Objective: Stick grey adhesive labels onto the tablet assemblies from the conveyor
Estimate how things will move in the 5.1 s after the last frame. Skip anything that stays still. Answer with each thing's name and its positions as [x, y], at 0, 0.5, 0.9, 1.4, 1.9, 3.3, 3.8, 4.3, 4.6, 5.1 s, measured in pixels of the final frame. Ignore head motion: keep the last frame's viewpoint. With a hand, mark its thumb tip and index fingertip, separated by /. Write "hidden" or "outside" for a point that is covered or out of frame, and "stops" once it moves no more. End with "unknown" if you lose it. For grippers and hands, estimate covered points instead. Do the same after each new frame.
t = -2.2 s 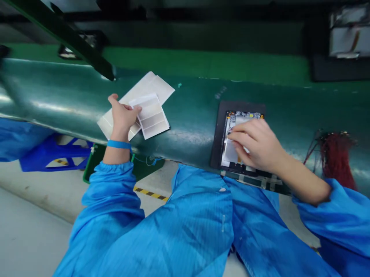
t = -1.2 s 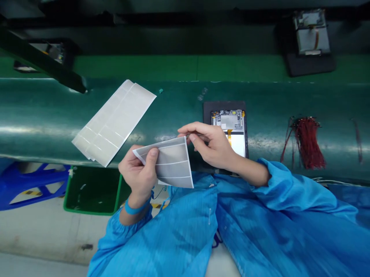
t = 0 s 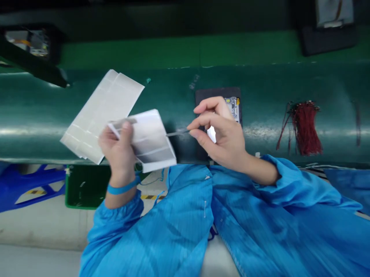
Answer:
open tablet assembly on black foam pad: [220, 123] [220, 123] [220, 123] [220, 123] [220, 123] [219, 103] [246, 19] stops
open tablet assembly in black tray: [29, 43] [29, 43] [29, 43] [29, 43] [29, 43] [29, 43] [29, 43] [59, 39] [59, 37] [139, 22]
folded sheet of grey labels: [147, 140] [132, 125] stops
grey adhesive label: [178, 132] [216, 152] [214, 151] [215, 152] [244, 39] stops
left hand: [124, 119]/[124, 123] [190, 149]/[188, 139] [206, 159]/[216, 154] [207, 158]/[217, 150] [200, 127]/[200, 126] [145, 70]/[143, 74] [151, 88]/[148, 92] [102, 31]/[88, 46] [101, 30]/[70, 40] [168, 62]/[159, 48]
right hand: [192, 128]/[189, 128] [223, 150]/[225, 154] [223, 149]/[224, 153] [228, 148]/[229, 149] [239, 155]/[232, 153] [222, 132]/[218, 135] [201, 69]/[196, 67] [192, 87]/[185, 88] [190, 86]/[184, 87] [187, 51]/[178, 55]

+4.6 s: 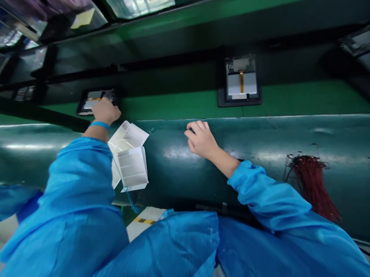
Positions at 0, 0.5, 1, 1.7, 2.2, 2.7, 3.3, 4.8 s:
open tablet assembly in black tray: [98, 101] [154, 107] [226, 165] [212, 167] stops
thin red wire lead: hidden hidden hidden hidden [283, 157] [234, 192] [215, 198] [218, 199]
left hand: [124, 100]/[105, 103] [167, 131]/[160, 121] [193, 172]/[192, 164] [195, 165]/[191, 165] [195, 178]/[192, 176] [232, 194]/[227, 191] [204, 197]/[204, 187] [172, 174]/[173, 165]
right hand: [189, 137]/[184, 137] [181, 126]/[177, 119] [240, 136]/[241, 140] [305, 168]/[302, 170] [279, 156]/[279, 158] [243, 192]/[243, 199] [229, 204]/[229, 206] [251, 202]/[246, 200]

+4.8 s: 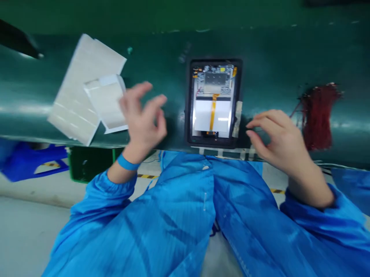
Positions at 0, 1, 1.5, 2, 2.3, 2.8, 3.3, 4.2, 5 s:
folded sheet of grey labels: [108, 102] [142, 140] [128, 116] [116, 111] stops
grey adhesive label: hidden [134, 109] [174, 95] [207, 134] [202, 136] [205, 136] [205, 135] outside outside
left hand: [159, 110]/[159, 96] [106, 122]/[119, 134] [108, 102]/[105, 102] [174, 140]/[176, 123] [181, 136]/[186, 124] [192, 142]/[201, 135] [192, 141]/[201, 133] [184, 112]/[184, 107] [200, 72]/[192, 63]
right hand: [249, 131]/[244, 131] [126, 102]/[121, 106] [170, 99]/[174, 109] [207, 137]/[209, 143] [206, 136]/[209, 141] [211, 136]/[214, 140] [213, 133]/[214, 134] [212, 148]/[214, 138] [217, 146]/[217, 141]

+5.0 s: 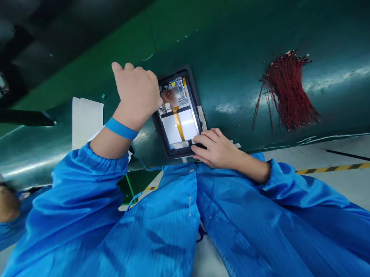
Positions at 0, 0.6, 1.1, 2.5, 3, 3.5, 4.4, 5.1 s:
open tablet assembly in black tray: [177, 113] [175, 112] outside outside stops
open tablet assembly in black tray: hidden outside outside hidden hidden outside [178, 121] [174, 113]
left hand: [158, 93]/[149, 88] [118, 88]/[116, 92] [106, 99]/[107, 101] unknown
right hand: [194, 155]/[195, 149] [190, 152]/[193, 153] [164, 16]/[170, 13] [132, 87]/[130, 84] [125, 83]/[127, 84] [111, 80]/[111, 78] outside [215, 101]/[217, 106]

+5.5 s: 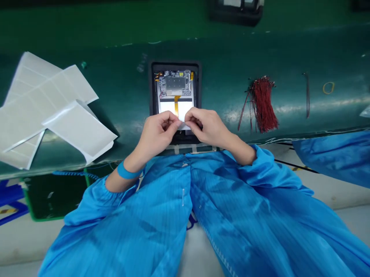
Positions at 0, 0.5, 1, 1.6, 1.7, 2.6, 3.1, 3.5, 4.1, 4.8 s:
folded sheet of grey labels: [81, 129] [81, 129] [81, 129] [81, 129] [81, 129] [109, 139] [116, 155] [117, 155] [80, 124] [80, 124]
grey adhesive label: hidden hidden hidden hidden hidden hidden [96, 131] [103, 132] [174, 134] [173, 135]
thin red wire lead: [182, 123] [178, 134] [180, 134] [177, 134] [176, 134] hidden hidden hidden hidden hidden
left hand: [180, 124]/[177, 126] [168, 141]/[169, 136] [174, 146]/[182, 140] [179, 142]/[183, 140] [156, 137]/[164, 131] [82, 141]/[64, 124] [66, 132]/[83, 145] [78, 132]/[90, 147] unknown
right hand: [189, 123]/[187, 125] [190, 139]/[189, 141] [190, 138]/[189, 139] [192, 133]/[192, 132] [201, 123]/[199, 123] [92, 115]/[87, 115] [109, 120]/[102, 118] [114, 118]/[120, 127] [177, 129]/[182, 133] [179, 134]/[180, 137]

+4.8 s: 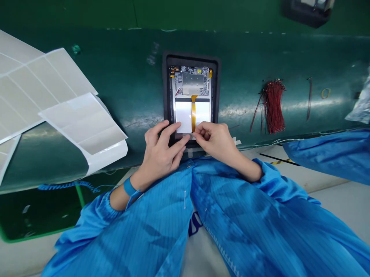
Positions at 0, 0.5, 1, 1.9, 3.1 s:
open tablet assembly in black tray: [192, 100] [192, 100] [192, 100] [196, 99] outside
left hand: [182, 147]/[189, 137] [178, 145]/[185, 135] [174, 149]/[186, 136] [167, 67]/[163, 68] [81, 57]/[78, 62]
right hand: [196, 135]/[198, 139] [203, 133]/[204, 134] [199, 148]/[196, 136] [198, 147]/[195, 135] [203, 28]/[203, 33]

